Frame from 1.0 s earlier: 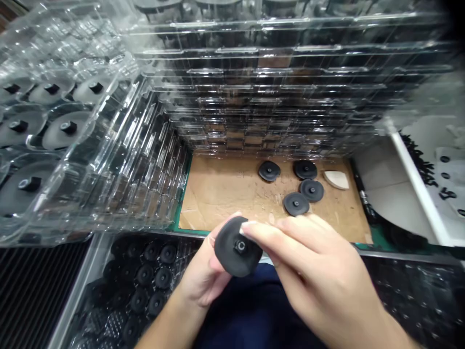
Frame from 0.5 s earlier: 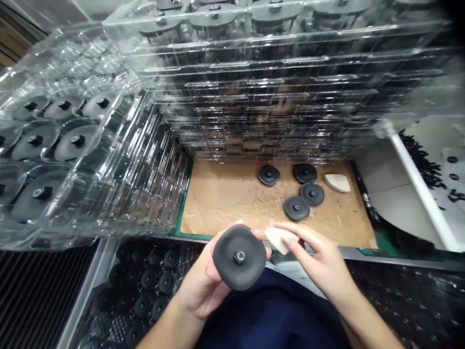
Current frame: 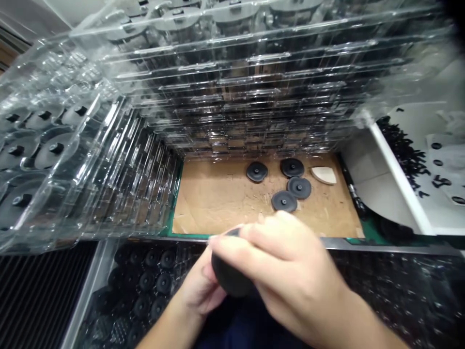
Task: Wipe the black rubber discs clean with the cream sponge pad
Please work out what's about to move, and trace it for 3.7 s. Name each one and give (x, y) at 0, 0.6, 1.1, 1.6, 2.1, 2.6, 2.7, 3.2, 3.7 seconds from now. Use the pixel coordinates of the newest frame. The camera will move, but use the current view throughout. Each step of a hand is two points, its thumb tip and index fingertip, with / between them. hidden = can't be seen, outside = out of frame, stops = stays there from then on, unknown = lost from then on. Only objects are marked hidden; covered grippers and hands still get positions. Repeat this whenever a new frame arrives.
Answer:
black rubber disc with center stud: (232, 268) (237, 236) (222, 233) (211, 231) (219, 242) (220, 263) (216, 250) (209, 241) (209, 231)
cream sponge pad: (266, 235) (279, 237) (224, 257) (207, 254) (236, 237) (235, 202) (234, 197) (238, 219) (244, 216)
left hand: (218, 265)/(241, 227) (237, 252)/(234, 211) (218, 251)/(222, 207) (216, 242)/(217, 210) (217, 258)/(225, 217) (225, 246)/(232, 225) (218, 255)/(228, 223) (207, 249)/(219, 219) (198, 237)/(212, 212)
right hand: (249, 245)/(225, 244) (275, 240)/(261, 219) (240, 257)/(220, 246) (210, 249)/(192, 243) (242, 240)/(226, 229) (213, 232)/(196, 235) (239, 204)/(225, 199) (239, 227)/(222, 217) (240, 216)/(232, 215)

